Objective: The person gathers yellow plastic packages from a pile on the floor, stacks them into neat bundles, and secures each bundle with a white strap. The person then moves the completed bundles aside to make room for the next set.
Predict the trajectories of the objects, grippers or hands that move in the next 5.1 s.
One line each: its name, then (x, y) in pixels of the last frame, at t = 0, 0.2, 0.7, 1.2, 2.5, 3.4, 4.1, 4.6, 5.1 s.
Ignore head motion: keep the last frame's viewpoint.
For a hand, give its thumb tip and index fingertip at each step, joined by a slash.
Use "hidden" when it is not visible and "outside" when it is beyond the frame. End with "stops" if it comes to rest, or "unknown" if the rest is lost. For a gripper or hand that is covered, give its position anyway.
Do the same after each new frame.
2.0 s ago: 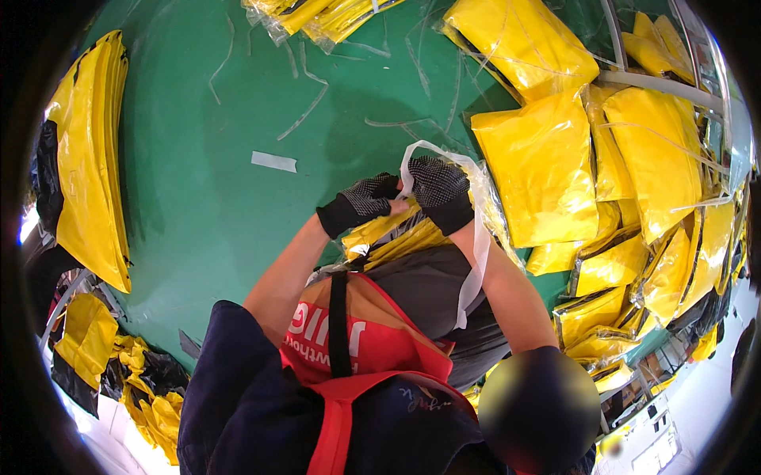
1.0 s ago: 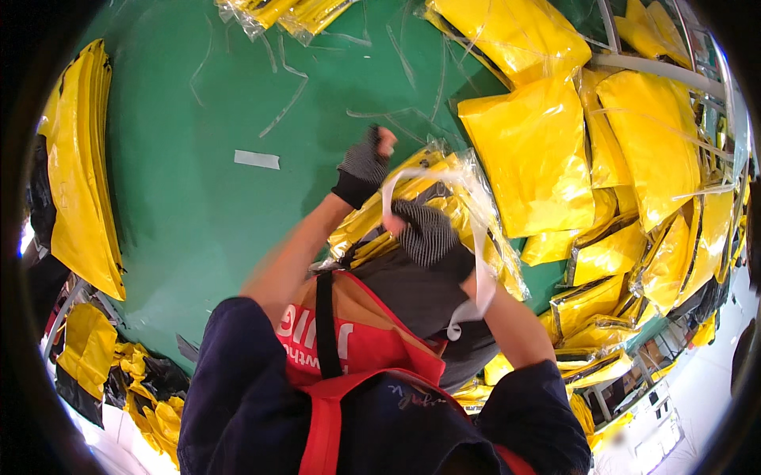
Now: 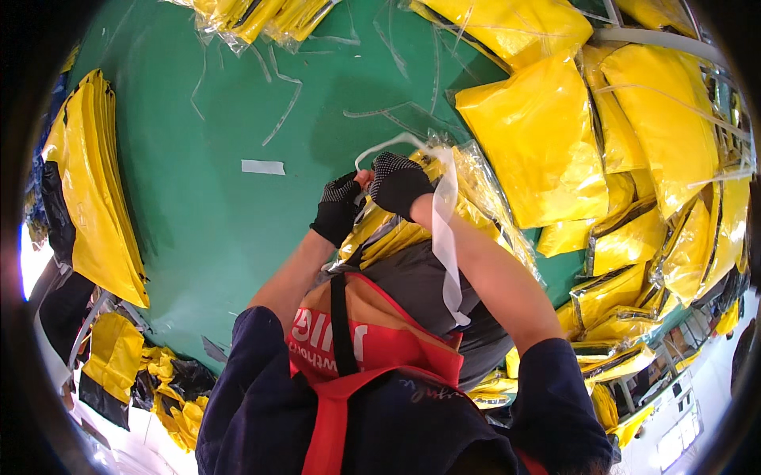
strapped bundle of yellow packages: (428, 214) (428, 214) (428, 214) (428, 214) (428, 214) (428, 214) (428, 214) (463, 258) (461, 264)
long white strap: (445, 202) (454, 198) (464, 198) (466, 199) (471, 201) (474, 208) (260, 311) stops
left hand: (362, 175)/(374, 180) (373, 180)/(376, 184) (375, 202)/(374, 193) (369, 196)/(371, 186) (392, 195)/(389, 180) (361, 174)/(363, 169) (376, 216)/(397, 178) (466, 294)/(498, 274) (422, 276)/(453, 271)
right hand: (362, 180)/(380, 175) (366, 182)/(387, 184) (376, 176)/(382, 178) (386, 192)/(396, 183) (395, 184)/(389, 171) (392, 182)/(387, 172) (408, 329)/(414, 311) (461, 302)/(512, 294) (483, 306)/(498, 303)

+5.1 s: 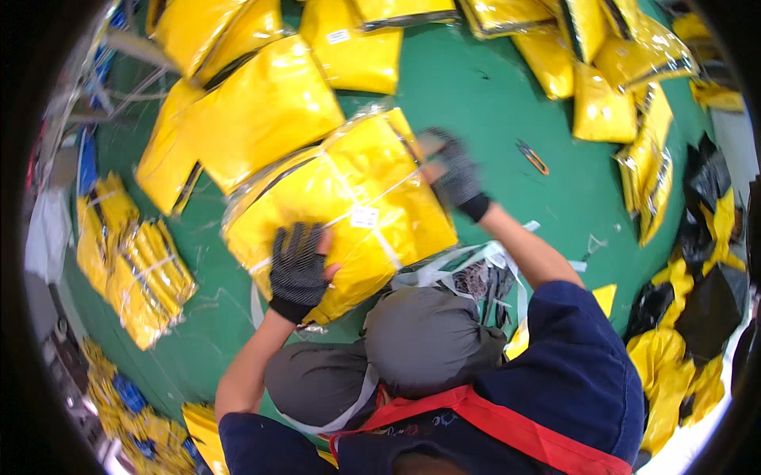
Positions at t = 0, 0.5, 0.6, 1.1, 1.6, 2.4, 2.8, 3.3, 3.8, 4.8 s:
strapped bundle of yellow packages: (342, 214) (325, 232) (325, 232) (325, 232) (325, 232) (345, 214) (216, 314) (229, 318) stops
long white strap: (351, 410) (371, 416) (378, 417) (383, 419) (380, 420) (400, 377) (400, 377) (418, 296) (554, 167) (455, 199)
orange-handled snips: (533, 158) (527, 135) (451, 152) (268, 328) (264, 329) (240, 279) (225, 240) (476, 252) (641, 280) (573, 184)
left hand: (332, 263)/(316, 234) (249, 328)/(263, 329) (250, 333)/(266, 333) (263, 335)/(277, 334) (271, 336)/(283, 336) (278, 277)/(261, 265) (186, 379)/(178, 379) (369, 395)/(360, 369) (105, 41)/(133, 18) (188, 182)/(177, 186)
right hand: (432, 183)/(433, 161) (516, 146)/(516, 144) (456, 163)/(450, 159) (272, 319)/(295, 332) (265, 320)/(284, 334) (441, 150)/(425, 152) (240, 247)/(238, 255) (460, 272)/(459, 261) (646, 278)/(646, 280) (566, 197)/(571, 183)

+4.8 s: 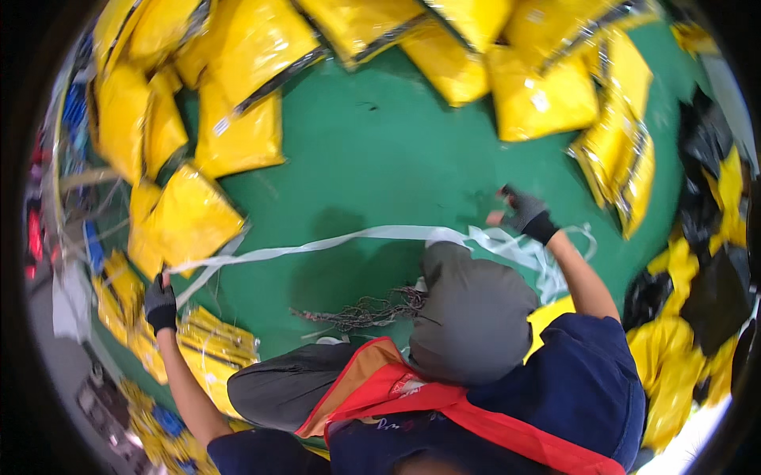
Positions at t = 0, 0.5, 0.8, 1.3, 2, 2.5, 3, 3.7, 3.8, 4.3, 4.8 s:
long white strap: (380, 233) (333, 243) (362, 206) (434, 192) (369, 182) (480, 184) stops
orange-handled snips: (504, 196) (555, 161) (551, 162) (550, 195) (562, 181) (571, 172) stops
yellow plastic package: (571, 26) (571, 26) (571, 26) (571, 26) (595, 57) (339, 225) (340, 230) (328, 246) stops
yellow plastic package: hidden hidden hidden hidden hidden outside outside (310, 234) (328, 239) (337, 214) (350, 204)
left hand: (158, 280)/(154, 281) (136, 324)/(132, 324) (206, 302)/(189, 289) (408, 216)/(399, 186) (343, 230)/(305, 206) (237, 271)/(228, 263) (382, 222)/(350, 193) (287, 271)/(293, 259) (310, 283)/(309, 271) (328, 216)/(294, 182) (347, 187)/(324, 167)
right hand: (493, 215)/(503, 195) (554, 165)/(554, 160) (544, 181)/(556, 148) (542, 203)/(555, 180) (609, 133)/(620, 123) (381, 218)/(378, 220) (571, 44)/(523, 42) (330, 167)/(337, 151) (336, 191)/(351, 156) (394, 281)/(382, 229) (382, 244)/(387, 221)

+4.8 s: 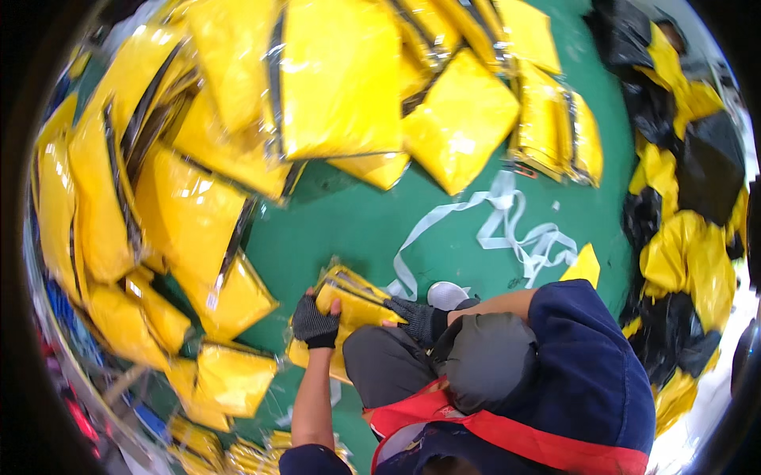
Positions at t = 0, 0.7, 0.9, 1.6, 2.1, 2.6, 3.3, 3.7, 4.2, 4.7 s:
yellow plastic package: (351, 315) (379, 311) (379, 311) (379, 311) hidden hidden hidden hidden hidden hidden
yellow plastic package: (461, 119) (461, 119) (456, 123) (477, 144) (320, 348) (333, 353) (337, 295) (329, 289) (329, 289) hidden
yellow plastic package: (580, 137) (584, 135) (581, 138) (507, 146) (336, 355) (339, 366) (346, 298) (341, 292) (341, 292) hidden
yellow plastic package: (339, 77) (339, 77) (339, 77) (339, 77) (339, 77) (339, 77) (339, 77) (336, 76) (304, 83) (282, 224)
yellow plastic package: (235, 59) (235, 59) (235, 59) (235, 59) (235, 59) (235, 59) (235, 59) (235, 59) (299, 94) (285, 236)
left hand: (341, 299)/(313, 290) (438, 143)/(424, 110) (433, 116)/(407, 104) (467, 124)/(436, 115) (311, 402)/(301, 377) (318, 356)/(284, 342) (324, 308)/(302, 304) (307, 112)/(278, 98) (243, 96)/(263, 100) (249, 311)/(263, 288)
right hand: (392, 328)/(387, 304) (593, 166)/(579, 161) (572, 171)/(568, 163) (518, 149)/(498, 147) (364, 332)/(337, 287) (379, 349)/(361, 313) (383, 305)/(379, 290) (396, 64)/(387, 66) (338, 33)/(334, 50) (346, 197)/(338, 165)

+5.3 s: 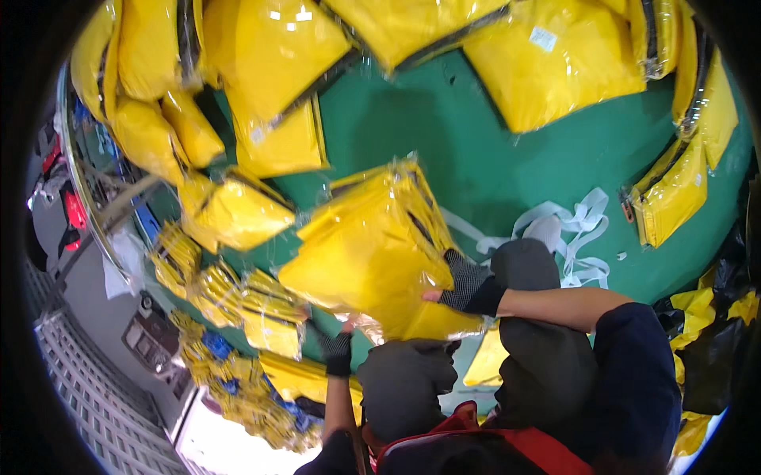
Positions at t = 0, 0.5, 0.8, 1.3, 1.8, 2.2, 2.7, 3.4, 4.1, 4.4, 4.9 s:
yellow plastic package: (375, 255) (388, 227) (395, 222) (401, 229) (401, 229) hidden hidden hidden hidden hidden hidden
yellow plastic package: (380, 243) (400, 224) (408, 219) (412, 226) (412, 226) hidden hidden hidden hidden hidden hidden
yellow plastic package: (559, 62) (559, 62) (559, 62) (594, 155) (445, 68) (368, 212) (378, 281) (414, 250) (588, 272) stops
yellow plastic package: (416, 26) (416, 26) (416, 26) (411, 24) (433, 78) (446, 288) (387, 270) (432, 243) (618, 268) stops
yellow plastic package: (693, 58) (693, 58) (693, 58) (693, 58) (693, 58) (693, 58) (693, 58) (693, 58) (693, 58) hidden (565, 114)
yellow plastic package: (639, 3) (639, 3) (639, 3) (639, 3) (639, 3) (639, 3) (639, 3) (639, 3) (639, 3) outside (573, 116)
left hand: (341, 315)/(326, 292) (372, 219)/(348, 201) (347, 179)/(346, 178) (406, 95)/(396, 88) (365, 70)/(399, 67) (215, 232)/(230, 202) (335, 325)/(346, 312) (357, 238)/(334, 216) (346, 155)/(352, 151) (638, 34)/(616, 9) (457, 118)/(468, 115)
right hand: (425, 299)/(436, 257) (413, 277)/(433, 235) (477, 186)/(489, 175) (615, 199)/(628, 174) (495, 42)/(496, 40) (483, 154)/(465, 55) (436, 314)/(433, 269) (410, 298)/(425, 252) (513, 169)/(516, 151) (698, 97)/(709, 93) (652, 143)/(643, 141)

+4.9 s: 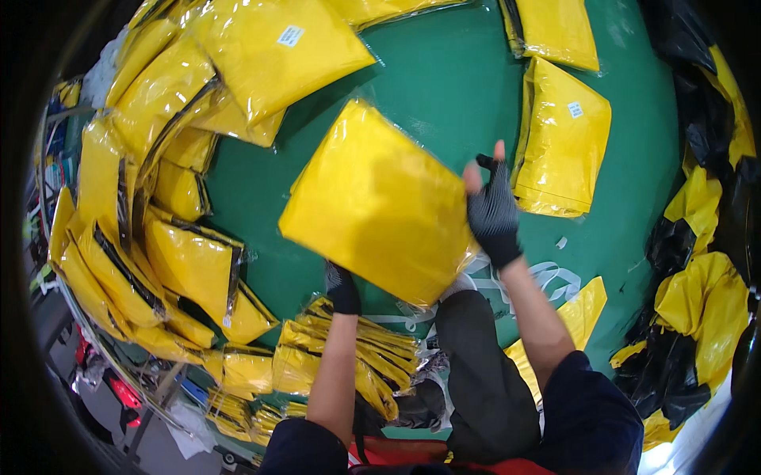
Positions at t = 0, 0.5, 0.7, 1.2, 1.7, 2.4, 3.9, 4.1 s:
long white strap: (541, 279) (541, 279) (541, 279) (541, 279) (541, 279) (541, 279) (439, 285) (455, 281)
yellow plastic package: (386, 199) (383, 198) (389, 186) (289, 289) (327, 395) (324, 385) (326, 352) (317, 355)
yellow plastic package: (378, 208) (372, 192) (379, 181) (280, 302) (329, 384) (321, 379) (327, 346) (310, 348)
left hand: (328, 248)/(339, 236) (342, 273)/(350, 257) (360, 252)/(342, 229) (244, 348)/(263, 324) (312, 416)/(319, 403) (300, 383)/(259, 374) (286, 354)/(276, 339) (248, 375)/(254, 368)
right hand: (456, 173)/(467, 165) (430, 165)/(435, 160) (445, 176)/(448, 156) (323, 234)/(324, 219) (317, 407)/(318, 362) (378, 425)/(343, 387) (421, 308)/(423, 320) (428, 273)/(431, 280)

